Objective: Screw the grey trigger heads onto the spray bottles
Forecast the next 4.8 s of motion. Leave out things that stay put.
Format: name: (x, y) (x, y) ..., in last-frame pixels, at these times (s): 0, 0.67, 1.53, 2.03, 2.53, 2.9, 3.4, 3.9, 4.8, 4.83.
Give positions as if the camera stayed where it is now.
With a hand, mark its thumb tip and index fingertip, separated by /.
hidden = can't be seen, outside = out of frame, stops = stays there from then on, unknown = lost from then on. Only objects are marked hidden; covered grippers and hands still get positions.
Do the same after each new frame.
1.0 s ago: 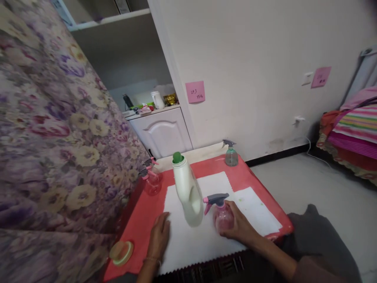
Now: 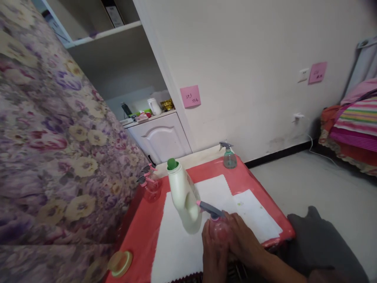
right hand: (228, 237)/(222, 213) (224, 244)/(220, 213) (227, 251)/(215, 214) (225, 251)/(216, 215) (222, 250)/(217, 215) (224, 248)/(217, 215) (224, 244)/(217, 213) unknown

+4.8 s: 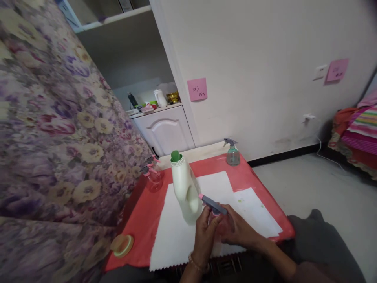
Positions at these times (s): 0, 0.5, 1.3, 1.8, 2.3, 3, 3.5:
grey trigger head with pink nozzle: (214, 205) (215, 204) (206, 202) (207, 206) (204, 225) (171, 222) (172, 223)
left hand: (220, 215)/(219, 206) (222, 216)/(221, 207) (215, 211)/(212, 200) (213, 212)/(208, 201) (216, 234)/(211, 215) (163, 232)/(172, 222) (161, 234)/(168, 224)

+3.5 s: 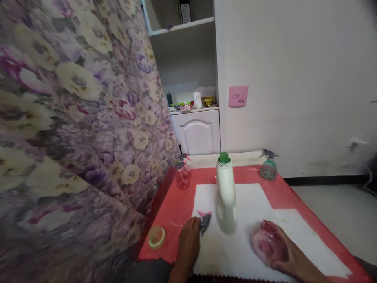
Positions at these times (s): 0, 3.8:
pink translucent spray bottle: (267, 244) (240, 148)
right hand: (272, 261)/(265, 224) (257, 149)/(234, 137)

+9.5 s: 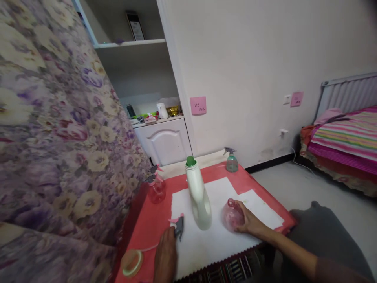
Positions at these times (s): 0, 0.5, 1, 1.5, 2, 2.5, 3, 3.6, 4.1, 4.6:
pink translucent spray bottle: (233, 216) (234, 215) (234, 214) (234, 214) (236, 213) (236, 214) (236, 214) (236, 214) (238, 219) (239, 222)
grey trigger head with pink nozzle: (179, 227) (182, 202) (215, 180) (226, 187) (228, 193) (231, 192) (230, 192) (229, 194) (231, 196) (231, 198)
left hand: (171, 242)/(175, 229) (190, 212)/(180, 202) (227, 187)/(217, 180) (234, 192)/(227, 188) (236, 198)/(230, 194) (236, 199)/(232, 196) (236, 200)/(232, 197) (235, 201)/(231, 198) (237, 203)/(233, 200) (236, 207)/(233, 203)
right hand: (235, 227)/(231, 203) (238, 227)/(232, 201) (238, 225)/(232, 201) (239, 225)/(232, 199) (238, 226)/(232, 199) (237, 226)/(232, 199) (237, 226)/(231, 199) (238, 225)/(232, 199) (242, 231)/(232, 202) (241, 217)/(234, 198)

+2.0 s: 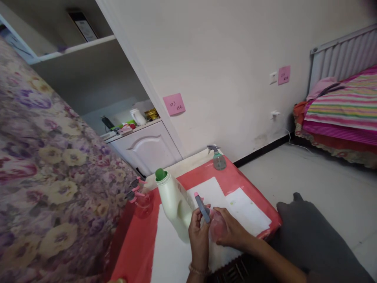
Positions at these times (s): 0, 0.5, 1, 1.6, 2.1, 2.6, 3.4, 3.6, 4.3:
pink translucent spray bottle: (217, 226) (217, 227) (217, 227) (216, 228) (219, 234) (217, 240) stops
left hand: (211, 214)/(207, 208) (212, 214)/(209, 209) (211, 215)/(209, 211) (211, 216)/(208, 211) (212, 221)/(209, 215) (212, 224)/(210, 218) (200, 222)/(202, 215) (208, 215)/(206, 216) (207, 212)/(205, 221)
right hand: (220, 241)/(214, 210) (219, 241)/(213, 209) (219, 241)/(212, 209) (219, 240)/(212, 210) (223, 247)/(211, 214) (219, 234)/(213, 211) (208, 226)/(206, 225) (209, 226)/(210, 226) (207, 221)/(210, 222)

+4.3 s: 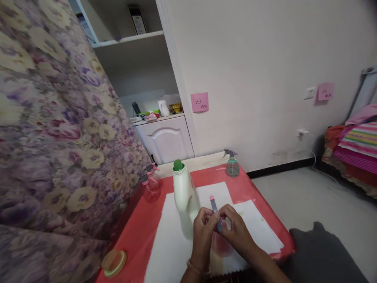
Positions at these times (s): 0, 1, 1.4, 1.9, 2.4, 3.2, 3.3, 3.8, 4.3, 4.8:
right hand: (216, 221)/(219, 222) (217, 223)/(218, 222) (218, 226)/(217, 222) (217, 226)/(218, 222) (218, 226)/(220, 222) (218, 225)/(219, 221) (218, 225)/(218, 218) (219, 228)/(217, 222) (218, 226)/(219, 221) (218, 226)/(219, 219)

